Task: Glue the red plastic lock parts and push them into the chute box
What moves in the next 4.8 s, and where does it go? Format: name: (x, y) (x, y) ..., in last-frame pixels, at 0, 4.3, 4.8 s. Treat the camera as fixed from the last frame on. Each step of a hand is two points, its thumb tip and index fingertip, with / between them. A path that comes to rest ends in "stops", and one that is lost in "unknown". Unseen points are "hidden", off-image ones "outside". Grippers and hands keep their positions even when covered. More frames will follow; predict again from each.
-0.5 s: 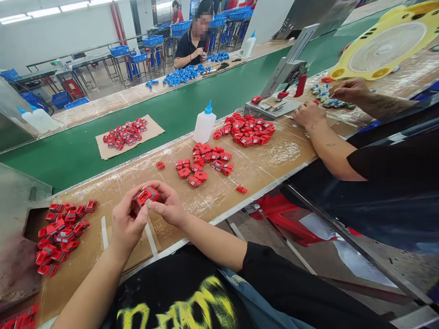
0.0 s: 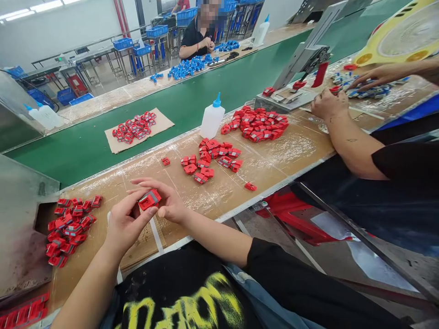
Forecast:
cardboard sheet: (140, 131) (124, 163) (119, 165)
batch of red plastic parts: (134, 127) (126, 157) (122, 161)
left hand: (153, 207)/(150, 192) (103, 151)/(101, 158) (110, 158)/(108, 160)
right hand: (157, 217)/(140, 187) (145, 130)/(146, 128) (133, 142)/(134, 134)

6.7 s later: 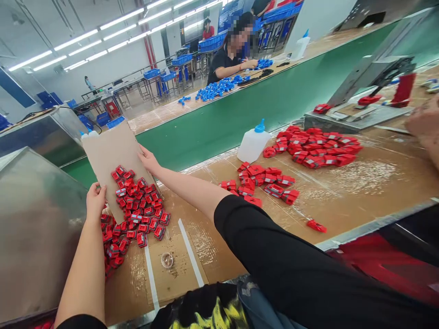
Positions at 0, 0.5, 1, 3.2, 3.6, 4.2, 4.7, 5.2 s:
cardboard sheet: (117, 166) (107, 162) (98, 184) hidden hidden outside stops
batch of red plastic parts: (139, 203) (139, 213) (134, 227) hidden hidden hidden hidden hidden
red plastic lock body: hidden hidden hidden hidden hidden (141, 224) (148, 231) (153, 234)
left hand: (106, 185)/(105, 183) (98, 193)/(95, 190) (97, 215)/(97, 218) unknown
right hand: (136, 151)/(134, 144) (145, 186)/(145, 187) (149, 200)/(152, 202) (156, 186)/(160, 189) (169, 201)/(167, 205) (168, 259)/(180, 250) (167, 253)/(177, 253) (168, 254)/(178, 251)

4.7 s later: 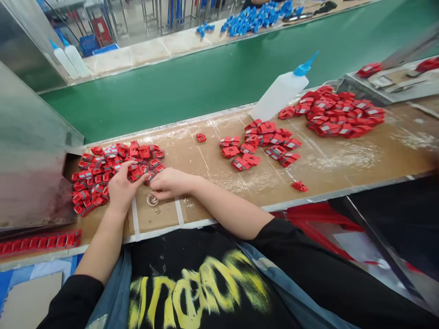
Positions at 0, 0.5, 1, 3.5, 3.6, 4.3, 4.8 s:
red plastic lock body: (136, 173) (142, 178) (144, 178) (139, 153) (140, 155) stops
small red plastic insert: (201, 138) (201, 138) (201, 138) (197, 134) (199, 134) (188, 132) (183, 137)
left hand: (148, 176)/(138, 164) (149, 179)/(143, 172) (152, 180)/(143, 174) (147, 156)/(140, 141) (149, 158)/(141, 145) (150, 162)/(141, 147) (139, 151)/(152, 153)
right hand: (155, 194)/(165, 195) (156, 195)/(167, 192) (150, 169)/(163, 175) (201, 138)/(201, 135) (199, 138)/(198, 135) (172, 135)/(175, 133) (177, 142)/(171, 137)

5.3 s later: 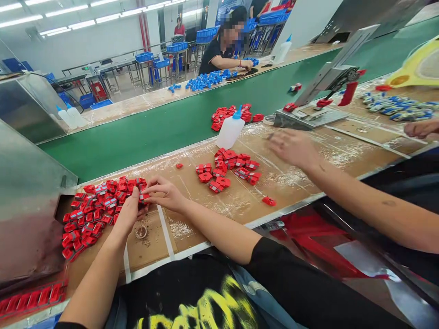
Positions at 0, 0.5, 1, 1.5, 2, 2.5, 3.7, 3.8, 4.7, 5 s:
red plastic lock body: (142, 197) (140, 197) (144, 199) (205, 188) hidden hidden hidden hidden hidden hidden
red plastic lock body: hidden hidden hidden hidden (128, 194) (114, 226) (126, 231) (126, 231) (114, 227) (110, 230)
left hand: (137, 188)/(147, 206) (148, 200)/(148, 198) (154, 204)/(154, 202) (146, 208)/(142, 200) (136, 201)/(131, 192) (113, 225)/(118, 219) (134, 237)/(127, 222) (133, 237)/(126, 222) (124, 232)/(112, 220) (121, 233)/(110, 220)
right hand: (146, 201)/(142, 194) (148, 211)/(137, 186) (148, 217)/(137, 194) (199, 192)/(197, 181) (143, 226)/(154, 223) (136, 226)/(145, 224) (130, 215)/(142, 220) (131, 215)/(143, 220) (143, 212)/(154, 213) (180, 170)/(178, 171)

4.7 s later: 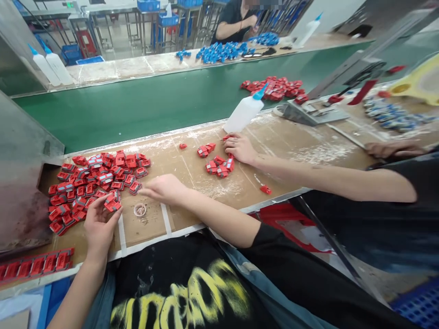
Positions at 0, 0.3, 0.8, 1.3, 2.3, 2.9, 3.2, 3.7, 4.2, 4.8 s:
red plastic lock body: (112, 203) (109, 205) (107, 215) (104, 229) (138, 200) (226, 215) (307, 160) (288, 151) stops
small red plastic insert: (182, 146) (182, 143) (111, 205) hidden hidden hidden hidden hidden hidden hidden
small red plastic insert: (265, 189) (265, 189) (265, 189) (265, 189) (265, 189) (265, 189) (265, 189) (194, 186) (165, 174) (165, 174)
left hand: (122, 208)/(107, 195) (119, 209)/(106, 195) (121, 221)/(111, 199) (118, 231)/(113, 204) (144, 209)/(136, 195) (188, 224)/(184, 195) unknown
right hand: (143, 189)/(155, 190) (185, 148)/(181, 149) (117, 206)/(108, 202) (116, 230)/(96, 234) (136, 219)/(121, 192) (218, 229)/(219, 204) (294, 158)/(296, 159) (193, 188)/(193, 186) (140, 208)/(153, 206) (142, 209)/(150, 208)

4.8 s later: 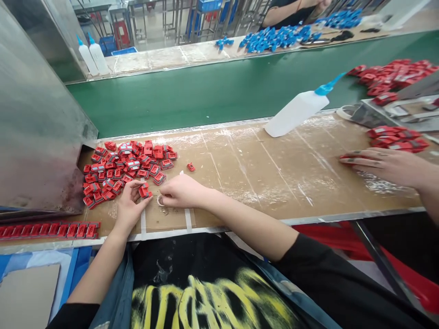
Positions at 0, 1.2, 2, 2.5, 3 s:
red plastic lock body: (144, 191) (145, 193) (141, 190) (155, 191) (163, 195)
small red plastic insert: (191, 167) (191, 167) (187, 161) (161, 186) hidden
left hand: (152, 197)/(142, 185) (153, 199)/(140, 190) (151, 195)/(141, 177) (168, 201)/(164, 181) (172, 208)/(170, 186)
right hand: (165, 198)/(174, 199) (153, 184)/(166, 189) (186, 164)/(186, 163) (160, 193)/(158, 186) (172, 198)/(160, 194)

